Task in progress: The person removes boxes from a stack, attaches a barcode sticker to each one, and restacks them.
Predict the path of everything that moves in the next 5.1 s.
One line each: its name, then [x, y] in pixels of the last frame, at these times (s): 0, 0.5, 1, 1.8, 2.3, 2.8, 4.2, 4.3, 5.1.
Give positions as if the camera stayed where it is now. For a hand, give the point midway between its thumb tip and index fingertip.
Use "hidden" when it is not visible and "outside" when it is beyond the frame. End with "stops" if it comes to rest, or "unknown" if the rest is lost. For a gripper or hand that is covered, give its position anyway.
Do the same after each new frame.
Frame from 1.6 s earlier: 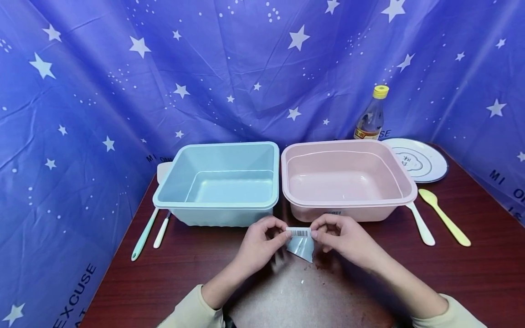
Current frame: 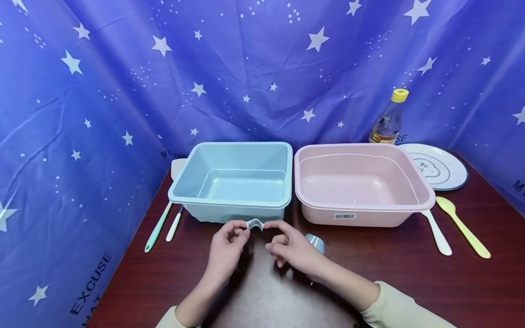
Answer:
white barcode sticker: [255, 223] [241, 221] [240, 216] [245, 215] stops
left hand: [252, 231] [237, 229] [239, 226] [245, 226] [249, 228] [260, 229] [307, 218] [309, 216] [314, 208]
right hand: [268, 239] [253, 236] [252, 232] [255, 230] [255, 237] [267, 240] [351, 187] [364, 181] [427, 174]

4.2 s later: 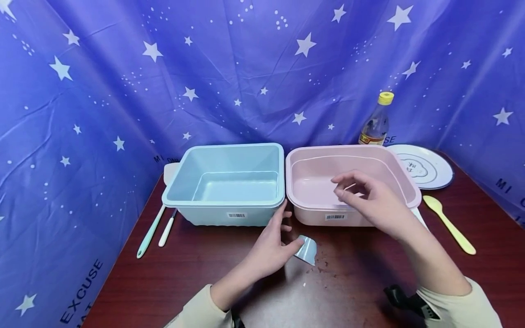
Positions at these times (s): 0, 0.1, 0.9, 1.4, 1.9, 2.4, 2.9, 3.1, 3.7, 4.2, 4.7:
pink plastic tub: [350, 184] [350, 184] [350, 184] [358, 188] [358, 188] [360, 190] [376, 185] [384, 178] [373, 155] [336, 145] [305, 140]
left hand: [298, 218] [300, 217] [305, 209] [311, 211] [312, 200] [314, 198] [317, 196] [317, 193] [297, 179] [264, 165] [236, 158]
right hand: [339, 188] [352, 181] [413, 173] [421, 191] [417, 190] [421, 193] [443, 188] [458, 186] [455, 179] [408, 166] [376, 156]

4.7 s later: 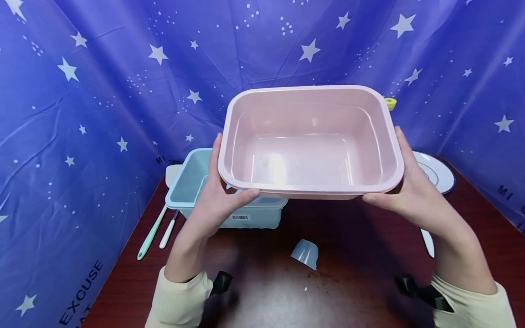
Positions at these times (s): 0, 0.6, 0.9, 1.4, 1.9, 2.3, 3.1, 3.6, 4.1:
pink plastic tub: [310, 143] [269, 141] [252, 143] [227, 142] [223, 151] [225, 157] [229, 169] [230, 172] [231, 174]
left hand: [241, 160] [206, 158] [191, 158] [164, 161] [166, 163] [173, 166] [187, 176] [193, 184] [193, 186]
right hand: [380, 161] [335, 154] [320, 155] [288, 153] [280, 158] [279, 161] [275, 171] [273, 179] [273, 181]

